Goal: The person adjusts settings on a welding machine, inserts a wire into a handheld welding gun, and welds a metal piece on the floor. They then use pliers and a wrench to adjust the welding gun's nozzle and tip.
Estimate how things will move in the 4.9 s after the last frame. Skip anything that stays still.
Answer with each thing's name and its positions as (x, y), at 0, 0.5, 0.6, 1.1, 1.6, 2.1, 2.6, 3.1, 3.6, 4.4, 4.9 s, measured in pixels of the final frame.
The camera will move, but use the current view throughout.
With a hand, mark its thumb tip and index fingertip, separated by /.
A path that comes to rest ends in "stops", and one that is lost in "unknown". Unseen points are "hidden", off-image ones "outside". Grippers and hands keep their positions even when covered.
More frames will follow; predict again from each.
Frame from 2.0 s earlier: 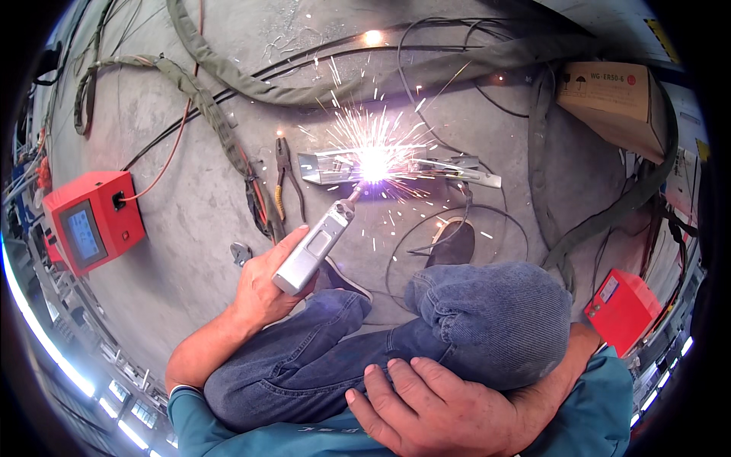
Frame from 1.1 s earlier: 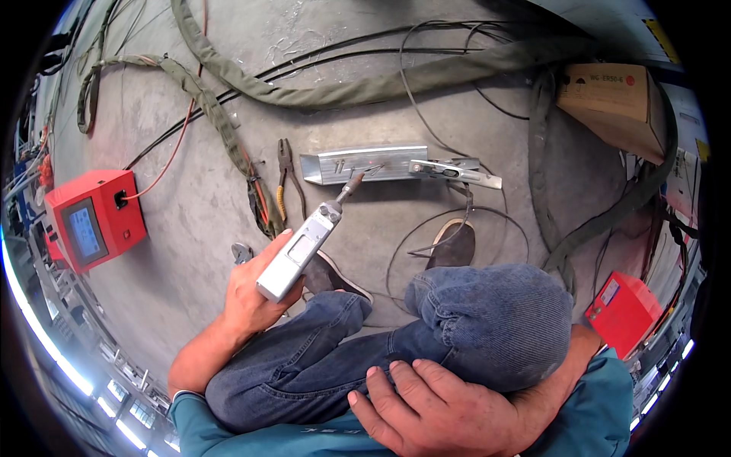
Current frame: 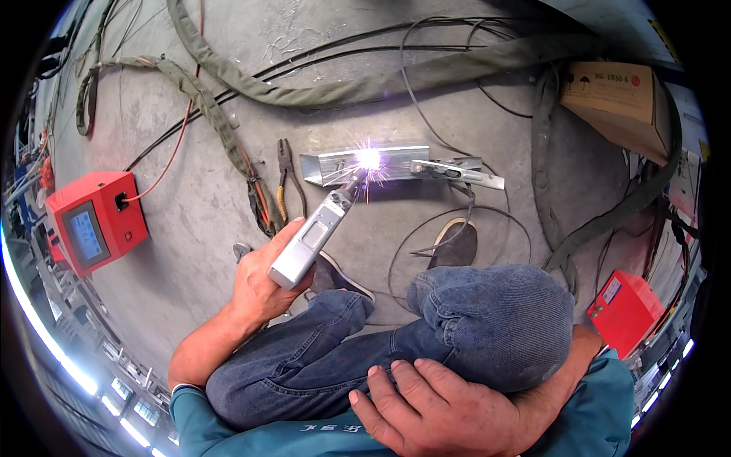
silver handheld welding gun: (312, 236) (310, 239) (311, 239) (308, 244) (305, 249) (257, 269) (301, 236) (303, 234) (303, 234) (298, 243) (249, 263)
left hand: (310, 269)/(302, 224) (309, 270)/(304, 231) (308, 271)/(303, 232) (307, 272)/(301, 235) (303, 278)/(297, 237) (264, 306)/(252, 257) (302, 270)/(293, 221) (305, 266)/(295, 217) (306, 266)/(296, 216) (298, 274)/(290, 230) (259, 302)/(244, 263)

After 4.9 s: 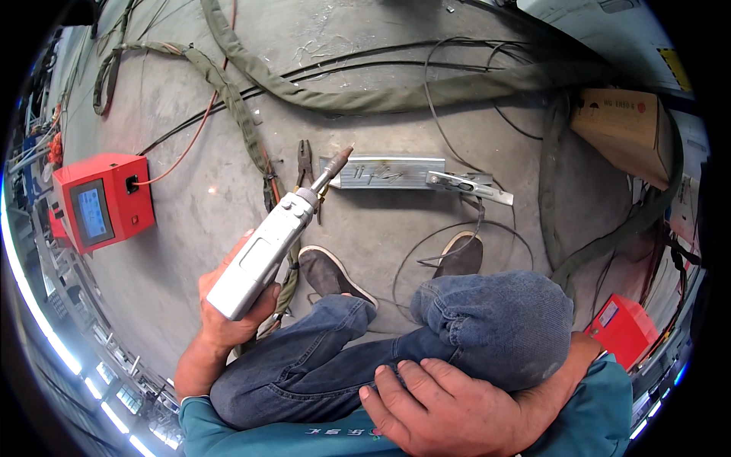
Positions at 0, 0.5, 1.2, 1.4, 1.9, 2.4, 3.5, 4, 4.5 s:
silver handheld welding gun: (266, 250) (245, 68) (483, 40) (561, 53) (530, 177) (494, 195) (289, 381) (286, 381) (302, 410)
left hand: (270, 291)/(262, 249) (259, 121)/(228, 70) (296, 167)/(289, 150) (313, 182)/(307, 174) (265, 211)/(265, 201) (275, 265)/(264, 260) unknown
right hand: (403, 425)/(377, 391) (320, 319)/(366, 168) (457, 148)/(440, 109) (487, 268)/(453, 131) (439, 341)/(438, 208) (449, 322)/(434, 233) (326, 380)/(303, 355) (331, 379)/(297, 353) (334, 408)/(294, 386)

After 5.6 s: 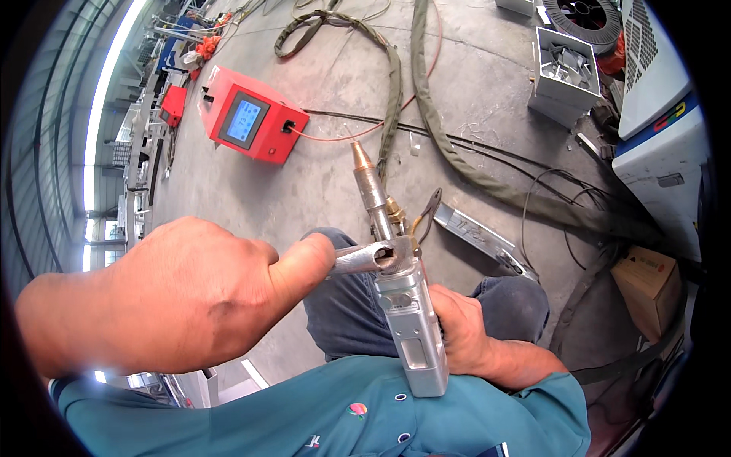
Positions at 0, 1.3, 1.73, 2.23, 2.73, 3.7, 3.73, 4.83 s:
silver handheld welding gun: (407, 311) (408, 277) (438, 265) (560, 246) (614, 278) (601, 302) (601, 303) (604, 268)
silver adjustable wrench: (356, 258) (319, 222) (278, 198) (360, 173) (387, 210) (385, 210) (384, 210) (382, 218)
left hand: (251, 291)/(290, 260) (265, 245)/(287, 218) (236, 195)/(244, 183) (353, 185)/(351, 183) (382, 221)/(378, 215) (382, 220)/(376, 213) (382, 220)/(376, 213) (380, 225)/(372, 217)
right hand: (403, 333)/(410, 292) (403, 306)/(409, 258) (429, 285)/(423, 262) (560, 312)/(526, 235) (616, 338)/(586, 266) (619, 334)/(572, 291) (619, 334)/(572, 291) (616, 311)/(566, 260)

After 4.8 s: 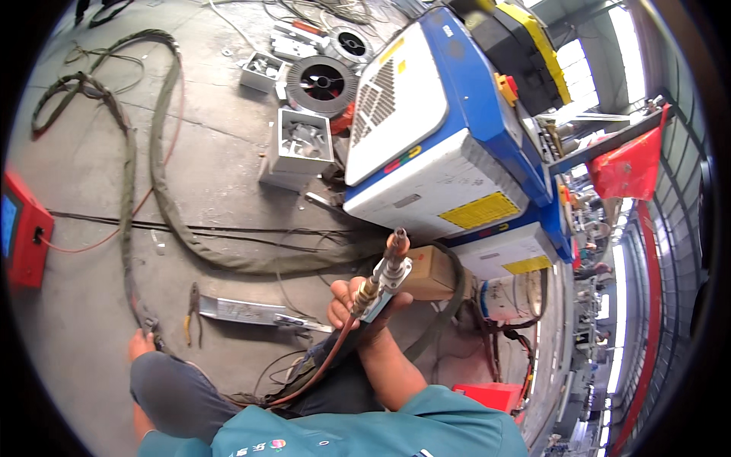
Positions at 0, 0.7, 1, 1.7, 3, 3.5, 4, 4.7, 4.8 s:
silver handheld welding gun: (386, 283) (288, 248) (298, 215) (304, 231) (297, 238) (263, 243) (256, 249) stops
yellow-handled pliers: (193, 312) (193, 312) (193, 312) (193, 312) (187, 297) (162, 244) (186, 249) (181, 260) (185, 260)
left hand: (151, 338)/(140, 333) (279, 250)/(266, 221) (327, 214)/(299, 186) (343, 250)/(304, 197) (178, 317)/(180, 317) (170, 299)/(184, 255) (170, 281)/(193, 241) (152, 281)/(169, 234) (151, 281)/(168, 235)
right hand: (413, 300)/(353, 294) (335, 245)/(249, 209) (307, 221)/(261, 223) (289, 258)/(253, 232) (319, 228)/(281, 263) (291, 226)/(256, 270) (284, 230)/(248, 278) (280, 230)/(245, 275) (281, 236)/(239, 265)

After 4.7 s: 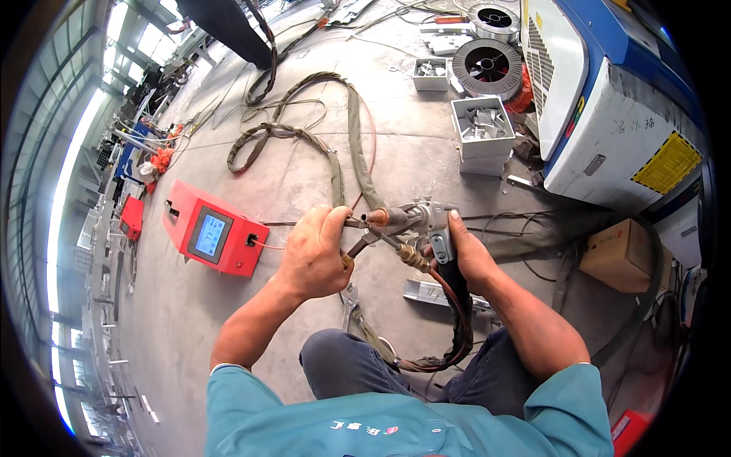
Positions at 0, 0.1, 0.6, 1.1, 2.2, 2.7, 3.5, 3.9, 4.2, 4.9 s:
silver handheld welding gun: (432, 228) (435, 228) (452, 221) (449, 223) (439, 228) (435, 234) (433, 234) (432, 237) (433, 238) (441, 228)
yellow-handled pliers: (361, 234) (363, 234) (383, 225) (380, 226) (367, 235) (367, 239) (364, 241) (362, 241) (362, 241) (368, 231)
left hand: (337, 250)/(348, 214) (335, 250)/(346, 214) (348, 244)/(356, 211) (337, 249)/(350, 210) (328, 253)/(338, 223) (324, 261)/(338, 224) (321, 257)/(333, 229) (321, 256)/(332, 228) (320, 255)/(333, 226) (329, 248)/(347, 198)
right hand: (455, 208)/(428, 251) (455, 213)/(424, 243) (464, 220)/(437, 253) (460, 223)/(434, 262) (453, 234)/(427, 274) (448, 239)/(423, 281) (447, 241)/(422, 282) (445, 242)/(421, 283) (444, 243)/(419, 285) (456, 235)/(432, 273)

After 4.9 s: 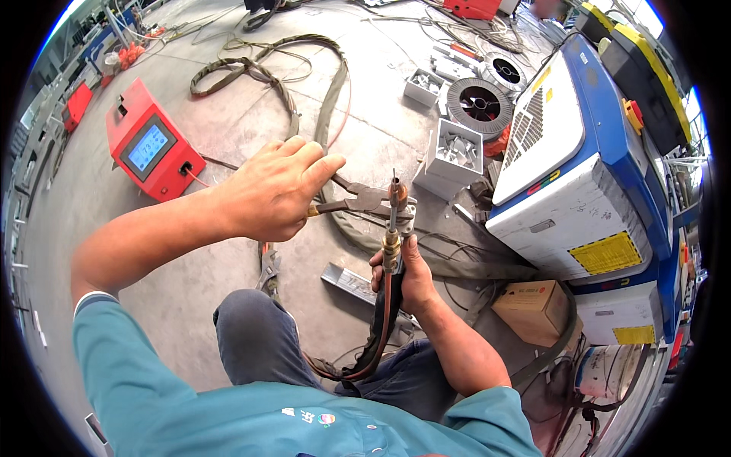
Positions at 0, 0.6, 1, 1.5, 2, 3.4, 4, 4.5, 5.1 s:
silver handheld welding gun: (400, 224) (401, 229) (411, 225) (411, 227) (417, 230) (421, 221) (418, 222) (407, 215) (400, 217)
yellow-handled pliers: (351, 199) (350, 203) (335, 202) (310, 166) (357, 153) (324, 158) (329, 191) (301, 241) (295, 232)
left hand: (295, 202)/(340, 158) (305, 219)/(338, 164) (314, 233)/(323, 206) (332, 210)/(340, 184) (388, 214)/(387, 176) (354, 198)/(353, 175) (346, 240)/(341, 221) (272, 289)/(302, 244) (263, 287)/(289, 248)
right hand: (414, 235)/(373, 263) (417, 232)/(387, 251) (426, 230)/(395, 248) (423, 232)/(391, 251) (432, 234)/(393, 255) (437, 227)/(397, 251) (433, 226)/(398, 247) (414, 223)/(397, 238) (396, 230)/(393, 235)

